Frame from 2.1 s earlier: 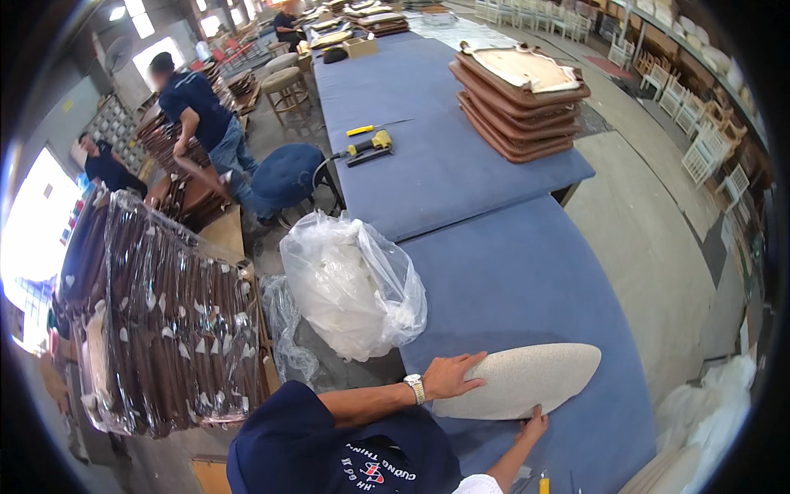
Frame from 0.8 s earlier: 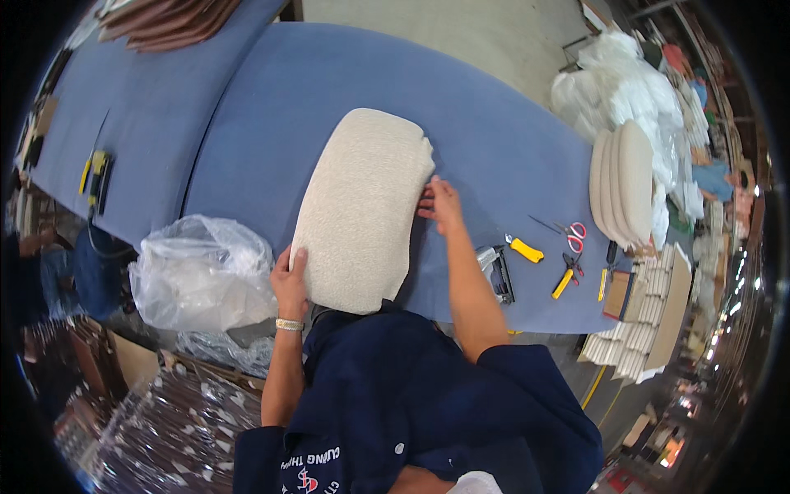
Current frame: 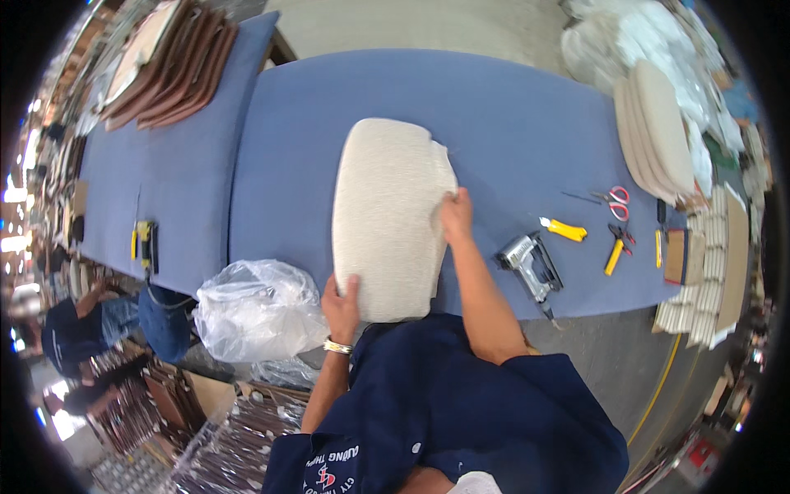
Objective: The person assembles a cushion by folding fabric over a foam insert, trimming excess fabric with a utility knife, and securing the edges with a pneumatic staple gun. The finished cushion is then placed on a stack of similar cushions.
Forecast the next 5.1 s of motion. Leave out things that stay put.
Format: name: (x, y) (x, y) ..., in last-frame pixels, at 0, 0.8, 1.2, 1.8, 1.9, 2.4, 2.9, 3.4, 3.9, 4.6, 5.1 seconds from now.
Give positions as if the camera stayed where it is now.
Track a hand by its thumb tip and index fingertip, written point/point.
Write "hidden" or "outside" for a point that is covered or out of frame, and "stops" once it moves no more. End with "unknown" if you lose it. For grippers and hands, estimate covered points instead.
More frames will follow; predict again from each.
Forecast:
beige fabric-covered cushion: (390, 220) (429, 218) (445, 226) (449, 198) (448, 196) (443, 202) (398, 211) (427, 261) (470, 243) (434, 195) (457, 164)
left hand: (353, 278)/(341, 271) (434, 153)/(400, 122) (438, 178)/(402, 144) (445, 292)/(403, 250) (445, 288)/(401, 247) (454, 225)/(418, 183) (382, 268)/(377, 257) (396, 308)/(342, 261) (444, 295)/(399, 255) (425, 172)/(403, 135) (450, 155)/(433, 123)
right hand: (436, 192)/(437, 191) (445, 183)/(448, 196) (450, 189)/(456, 198) (464, 196)/(460, 204) (467, 199)/(457, 207) (446, 202)/(449, 210) (450, 213)/(447, 215) (520, 225)/(506, 213) (547, 199)/(556, 175) (404, 142)/(415, 115) (518, 95)/(512, 102)

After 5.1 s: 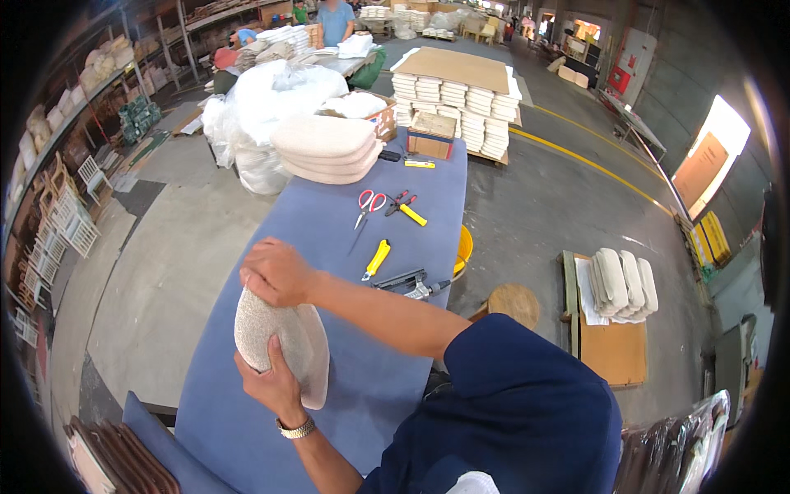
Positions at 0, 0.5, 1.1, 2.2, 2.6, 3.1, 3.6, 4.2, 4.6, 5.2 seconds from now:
beige fabric-covered cushion: (279, 336) (335, 338) (404, 383) (617, 314) (659, 222) (662, 238) (631, 262) (633, 237) (641, 243) (649, 277)
left hand: (271, 338)/(251, 338) (321, 403)/(314, 401) (319, 415)/(334, 395) (564, 276)/(551, 276) (639, 232)/(628, 214) (626, 212)/(619, 217) (608, 234)/(600, 241) (629, 229)/(621, 233) (633, 232)/(627, 236) (643, 267)/(637, 267)
right hand: (247, 280)/(252, 284) (337, 257)/(331, 272) (448, 378)/(430, 343) (625, 361)/(617, 365) (647, 306)/(641, 297) (681, 278)/(672, 272) (632, 315)/(627, 322) (622, 295)/(614, 298) (637, 294)/(632, 298) (649, 318)/(644, 326)

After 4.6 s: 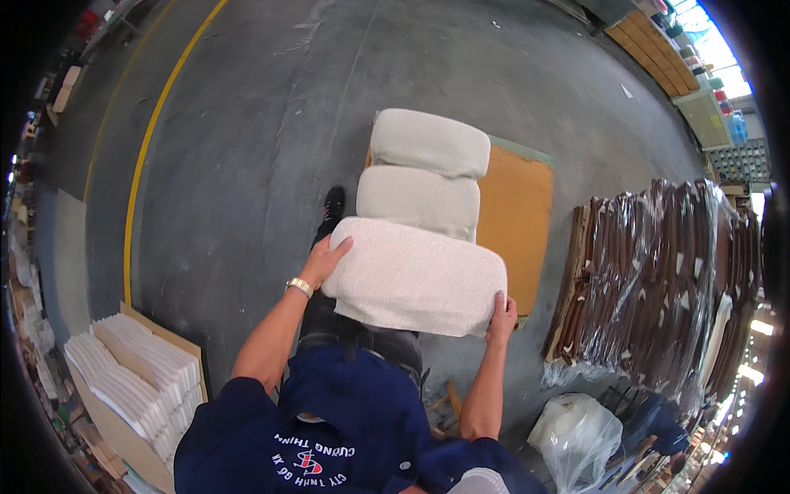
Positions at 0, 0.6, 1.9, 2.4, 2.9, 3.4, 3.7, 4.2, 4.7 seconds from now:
beige fabric-covered cushion: (415, 277) (424, 133) (436, 150) (436, 150) (436, 150) hidden hidden hidden hidden
left hand: (352, 238)/(348, 234) (393, 136)/(379, 132) (261, 220)/(248, 221) (357, 353)/(360, 345) (369, 360)/(365, 345) (446, 434)/(444, 427) (462, 444)/(459, 439) (480, 467)/(480, 459) (521, 473)/(524, 467)
right hand: (501, 293)/(498, 294) (503, 175)/(506, 184) (310, 320)/(312, 322) (261, 404)/(264, 402) (275, 396)/(276, 393) (362, 476)/(362, 473) outside outside outside

